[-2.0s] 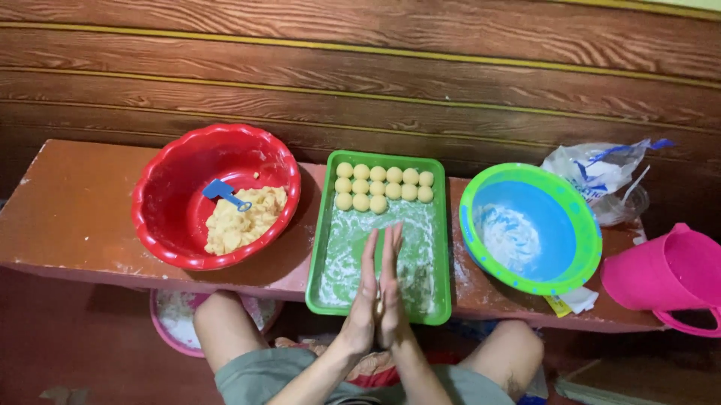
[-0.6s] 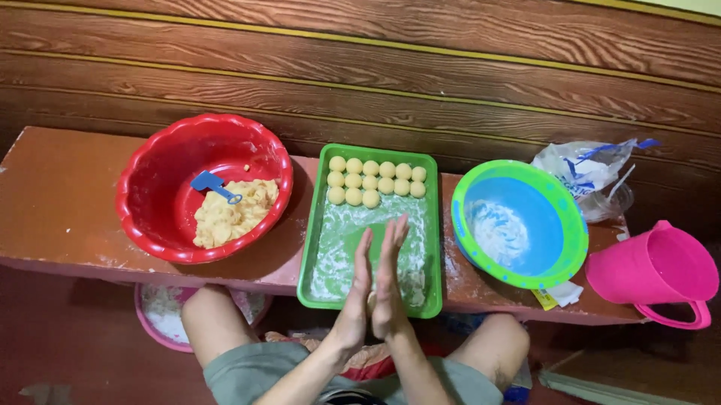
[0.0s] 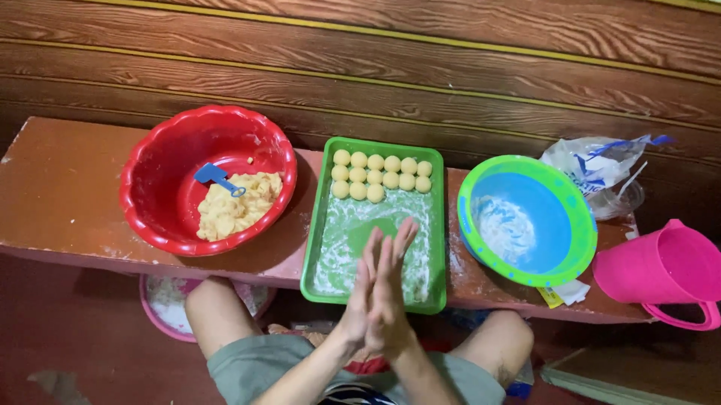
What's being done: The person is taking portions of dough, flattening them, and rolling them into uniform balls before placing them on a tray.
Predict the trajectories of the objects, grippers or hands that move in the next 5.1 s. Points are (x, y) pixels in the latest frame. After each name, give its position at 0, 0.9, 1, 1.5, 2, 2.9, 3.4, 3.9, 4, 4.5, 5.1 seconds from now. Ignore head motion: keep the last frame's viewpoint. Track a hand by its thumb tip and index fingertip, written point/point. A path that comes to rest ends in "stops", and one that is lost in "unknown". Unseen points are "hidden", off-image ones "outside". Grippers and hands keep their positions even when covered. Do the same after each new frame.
left hand: (357, 260)/(374, 224) (350, 263)/(360, 223) (348, 259)/(350, 218) (360, 271)/(373, 228) (348, 257)/(359, 216) (338, 249)/(368, 218) (336, 263)/(388, 247) (307, 244)/(358, 217) (317, 250)/(366, 224) (345, 268)/(385, 243) (340, 263)/(374, 233)
right hand: (376, 319)/(388, 242) (372, 310)/(388, 241) (369, 318)/(392, 245) (377, 289)/(399, 235) (375, 313)/(384, 241) (359, 328)/(368, 267) (347, 297)/(353, 229) (335, 334)/(345, 255) (337, 330)/(339, 273) (361, 298)/(380, 234) (360, 331)/(365, 257)

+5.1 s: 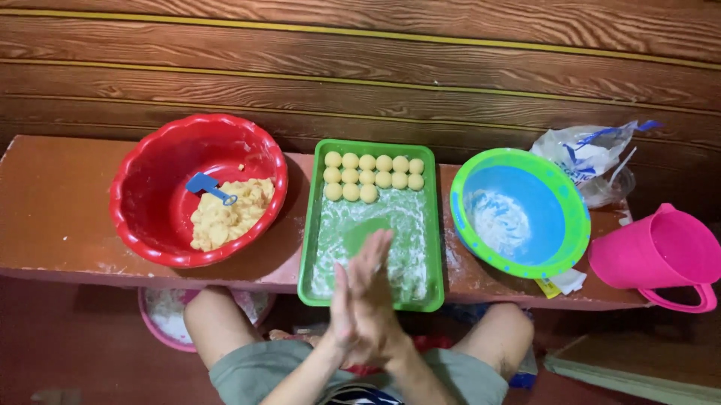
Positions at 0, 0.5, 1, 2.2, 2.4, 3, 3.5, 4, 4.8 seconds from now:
pale yellow dough ball: hidden hidden (345, 311) hidden hidden (393, 308) (365, 312) (380, 311) (379, 310)
left hand: (332, 268)/(366, 236) (323, 261)/(380, 244) (300, 248)/(341, 217) (422, 345)/(417, 254) (435, 372)/(445, 281) (382, 316)/(386, 234) (338, 262)/(345, 211) (355, 268)/(370, 229) (342, 287)/(367, 241)
right hand: (351, 336)/(353, 262) (340, 312)/(357, 240) (336, 334)/(340, 255) (437, 269)/(400, 229) (449, 259)/(418, 218) (439, 274)/(429, 227) (397, 323)/(398, 250) (406, 315)/(415, 240) (392, 303)/(414, 237)

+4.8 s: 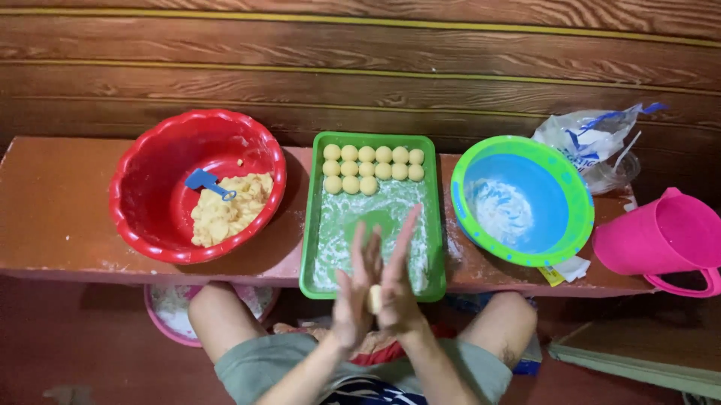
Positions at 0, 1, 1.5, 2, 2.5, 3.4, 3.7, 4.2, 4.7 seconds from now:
pale yellow dough ball: (375, 299) (376, 303) (350, 300) (366, 301) (372, 295) (353, 300) (363, 294) (359, 303) (354, 253)
left hand: (338, 276)/(364, 230) (343, 259)/(365, 220) (304, 243)/(329, 200) (347, 269)/(361, 225) (325, 269)/(360, 220) (296, 251)/(325, 201) (307, 268)/(339, 208) (314, 254)/(344, 202) (342, 224)/(364, 208)
right hand: (389, 292)/(410, 224) (380, 287)/(413, 221) (358, 312)/(371, 247) (367, 291)/(398, 230) (376, 286)/(397, 222) (380, 305)/(385, 232) (382, 287)/(396, 218) (372, 309)/(374, 249) (378, 256)/(371, 248)

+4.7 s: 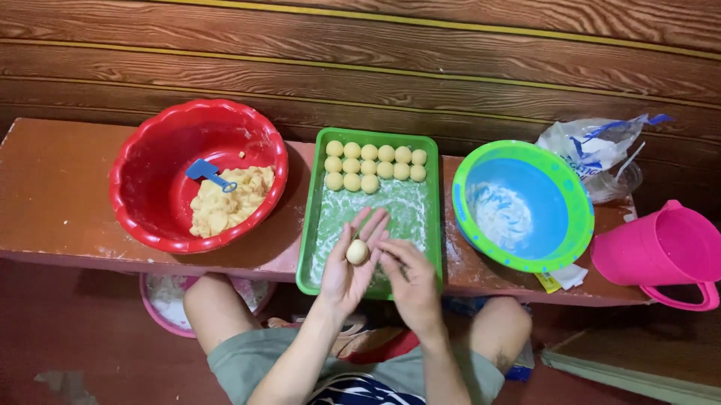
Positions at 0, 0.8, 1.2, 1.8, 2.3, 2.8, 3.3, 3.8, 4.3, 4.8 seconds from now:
pale yellow dough ball: (357, 252) (383, 254) (386, 262) (383, 254) (380, 259) (380, 259) (377, 261) (365, 257) (366, 264) (369, 266)
left hand: (346, 223)/(368, 208) (367, 252)/(386, 224) (395, 282)/(390, 244) (375, 263)/(373, 254) (370, 262)/(371, 258) (368, 259)/(372, 257) (365, 260)/(368, 254) (355, 263)/(364, 243) (356, 270)/(366, 249) (361, 274)/(369, 250)
right hand: (381, 256)/(374, 247) (390, 263)/(379, 244) (401, 266)/(378, 261) (391, 268)/(390, 240) (389, 269)/(386, 245) (388, 268)/(385, 244) (384, 269)/(383, 243) (367, 272)/(375, 252) (375, 275)/(380, 260) (378, 275)/(380, 262)

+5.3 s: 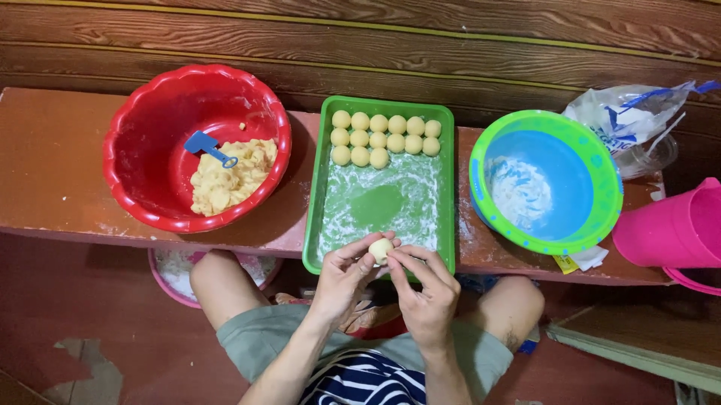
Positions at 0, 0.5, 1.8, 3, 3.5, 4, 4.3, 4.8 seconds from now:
pale yellow dough ball: (381, 250) (375, 243) (385, 247) (382, 276) (374, 264) (367, 254) (373, 251) (390, 245)
left hand: (374, 258)/(382, 234) (368, 246)/(379, 226) (394, 268)/(366, 214) (346, 244)/(377, 196) (342, 235)/(390, 199) (345, 205)/(377, 177) (338, 208)/(381, 185) (393, 251)/(397, 229)
right hand: (390, 258)/(391, 248) (388, 258)/(387, 247) (394, 250)/(388, 225) (391, 280)/(397, 208) (358, 304)/(369, 226) (367, 266)/(369, 241) (364, 267)/(384, 235) (387, 249)/(403, 231)

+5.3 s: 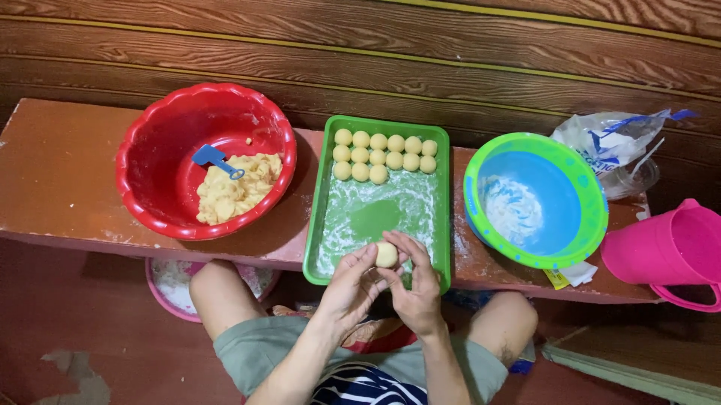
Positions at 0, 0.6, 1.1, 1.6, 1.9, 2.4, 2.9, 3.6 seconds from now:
pale yellow dough ball: (385, 254) (384, 256) (383, 254) (408, 200) (400, 178) (398, 174) stops
left hand: (376, 248)/(395, 246) (371, 248)/(388, 245) (371, 251)/(386, 251) (371, 252)/(367, 232) (377, 254)/(374, 241) stops
right hand: (377, 270)/(398, 236) (378, 267)/(392, 244) (379, 265)/(387, 238) (397, 212)/(407, 191) (395, 190)/(402, 170) (392, 182)/(405, 159) stops

